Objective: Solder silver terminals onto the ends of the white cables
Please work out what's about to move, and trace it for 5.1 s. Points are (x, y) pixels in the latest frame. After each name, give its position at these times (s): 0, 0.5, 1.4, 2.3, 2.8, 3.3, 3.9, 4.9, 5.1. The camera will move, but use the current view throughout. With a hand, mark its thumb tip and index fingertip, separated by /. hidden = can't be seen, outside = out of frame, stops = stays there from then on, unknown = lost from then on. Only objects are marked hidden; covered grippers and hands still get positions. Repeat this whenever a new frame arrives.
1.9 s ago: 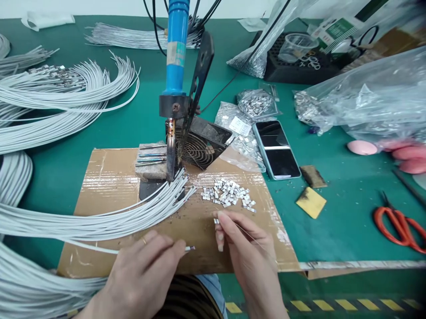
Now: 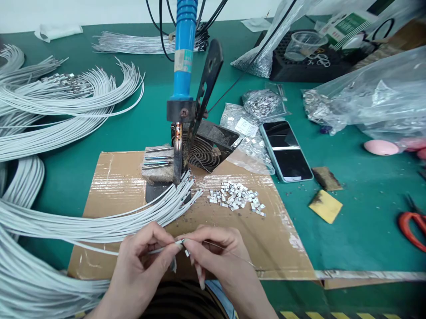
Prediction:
single white cable: (101, 251) (99, 260) (97, 256) (97, 257) (86, 297) outside outside (85, 301) (88, 299)
small silver terminal: (186, 253) (186, 250) (186, 245) (213, 230) (225, 224) stops
red-handled scissors: (415, 223) (415, 223) (415, 223) (415, 223) (415, 223) (415, 223) outside (221, 282) (218, 293)
left hand: (180, 240)/(172, 257) (179, 246)/(177, 266) (179, 232)/(174, 244) (184, 243)/(174, 253) unknown
right hand: (179, 239)/(178, 246) (186, 247)/(182, 266) (185, 238)/(177, 238) (195, 245)/(178, 238) (246, 226)/(235, 218) (411, 209)/outside (381, 261)/(380, 281) (181, 267)/(173, 275) (174, 279)/(167, 291)

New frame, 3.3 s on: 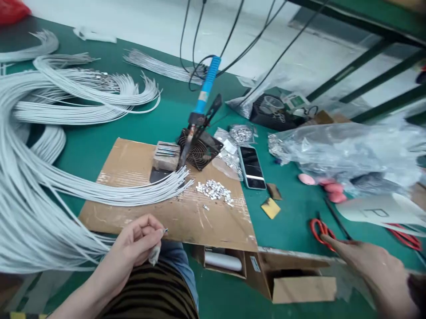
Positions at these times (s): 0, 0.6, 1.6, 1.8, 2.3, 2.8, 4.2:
single white cable: (103, 245) (93, 239) (111, 225) (111, 225) (115, 220) (118, 219) (120, 213)
red-handled scissors: (322, 230) (315, 237) (202, 235) (199, 241) (197, 237) (195, 232) (194, 243)
left hand: (169, 223)/(162, 234) (165, 226)/(160, 240) (169, 218)/(163, 232) (169, 220)/(164, 233) (168, 212)/(165, 226) (171, 209)/(168, 219) (175, 206)/(173, 219)
right hand: (315, 214)/(338, 240) (289, 226)/(288, 239) (180, 213)/(171, 223) (173, 222)/(167, 230) (173, 217)/(167, 231) (174, 212)/(168, 214) (185, 224)/(199, 243)

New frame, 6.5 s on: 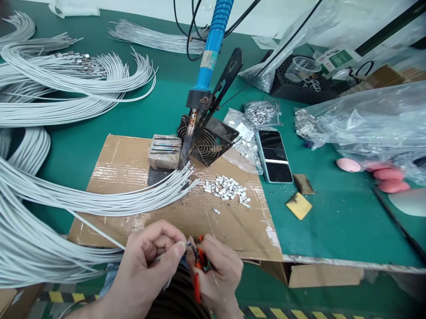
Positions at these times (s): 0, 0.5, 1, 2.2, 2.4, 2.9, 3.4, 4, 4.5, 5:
single white cable: (109, 237) (104, 239) (112, 229) (115, 226) (117, 228) (111, 228) (116, 221) (118, 219) (118, 217) (124, 213)
small silver terminal: (216, 211) (216, 211) (216, 211) (216, 211) (216, 211) (216, 211) (209, 211) (200, 209) (185, 211) (187, 214)
red-handled scissors: (198, 261) (278, 237) (357, 214) stops
thin solder wire: (217, 283) hidden hidden (196, 206) (202, 226) (267, 237) (246, 245) (241, 233) (227, 227) (222, 238)
left hand: (194, 240)/(183, 253) (172, 222)/(167, 236) (181, 219)/(174, 227) (189, 220)/(176, 229) (192, 223)/(177, 232) (179, 208)/(169, 216) (180, 207)/(175, 213) (182, 207)/(174, 217) (181, 207)/(176, 217) (188, 200)/(175, 211)

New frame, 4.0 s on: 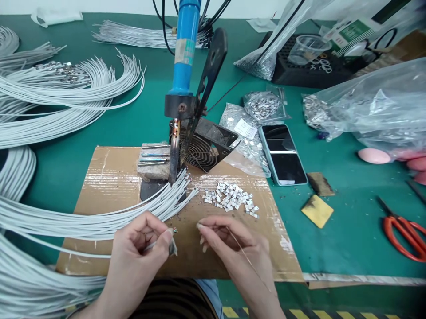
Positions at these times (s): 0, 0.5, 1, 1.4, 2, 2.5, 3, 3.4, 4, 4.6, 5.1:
single white cable: (97, 256) (98, 252) (103, 249) (101, 250) (102, 253) (102, 253) (101, 252) (99, 250) (101, 249) (99, 248) (100, 240)
small silver terminal: (198, 227) (179, 236) (181, 238) (178, 230) (179, 234) (180, 232) (187, 233) (181, 232) (180, 231) (179, 215) (176, 200)
thin solder wire: (248, 260) (228, 258) (222, 273) (227, 270) (224, 272) (226, 266) (228, 260) (230, 255) (227, 256) (219, 241) (207, 228)
left hand: (175, 231)/(166, 244) (174, 230)/(169, 242) (181, 222)/(168, 236) (180, 226)/(167, 240) (178, 223)/(168, 242) (182, 220)/(170, 239) (180, 230)/(169, 240) (178, 233)/(173, 243) (177, 233)/(171, 241) (172, 221)/(168, 227) (167, 203)/(166, 211)
right hand: (199, 224)/(200, 226) (179, 229)/(174, 235) (185, 237)/(176, 238) (185, 235)/(178, 230) (184, 238)/(179, 241) (188, 238)/(180, 239) (190, 232)/(187, 232) (184, 226)/(183, 235) (183, 226)/(178, 231) (212, 219)/(206, 201) (192, 209)/(194, 224)

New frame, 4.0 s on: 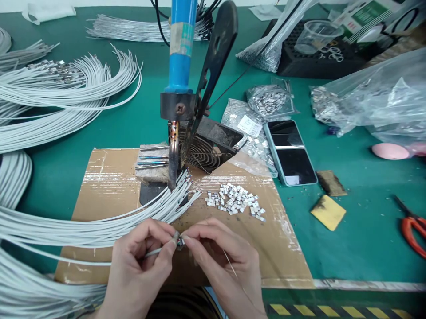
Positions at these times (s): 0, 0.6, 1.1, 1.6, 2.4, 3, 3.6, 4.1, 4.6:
single white cable: (97, 264) (94, 262) (96, 253) (98, 240) (96, 237) (94, 239) stops
small silver terminal: (181, 241) (180, 223) (176, 206) (174, 195) stops
thin solder wire: (233, 269) (223, 251) (211, 238) (211, 231) stops
left hand: (178, 242)/(172, 252) (173, 229)/(169, 235) (167, 209)/(166, 219) (171, 195)/(168, 202) (172, 193)/(170, 200) (169, 193)/(167, 200) stops
right hand: (184, 234)/(179, 240) (216, 226)/(208, 207) (194, 215)/(196, 233) (189, 206)/(192, 219) (189, 203)/(193, 218) stops

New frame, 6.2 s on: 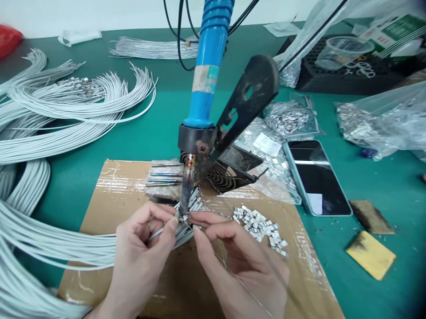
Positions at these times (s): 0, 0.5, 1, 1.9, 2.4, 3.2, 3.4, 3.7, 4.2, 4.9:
thin solder wire: (230, 270) (230, 271) (232, 271) (225, 259) (224, 266) (225, 267) (224, 267) (224, 267) (224, 268) (231, 270)
right hand: (197, 226)/(201, 247) (198, 226)/(202, 248) (199, 225)/(202, 241) (220, 227)/(204, 213) (208, 234)/(210, 256) (206, 236)/(209, 260) (205, 236)/(208, 258) (202, 236)/(206, 258) (203, 236)/(207, 261) (205, 232)/(197, 225)

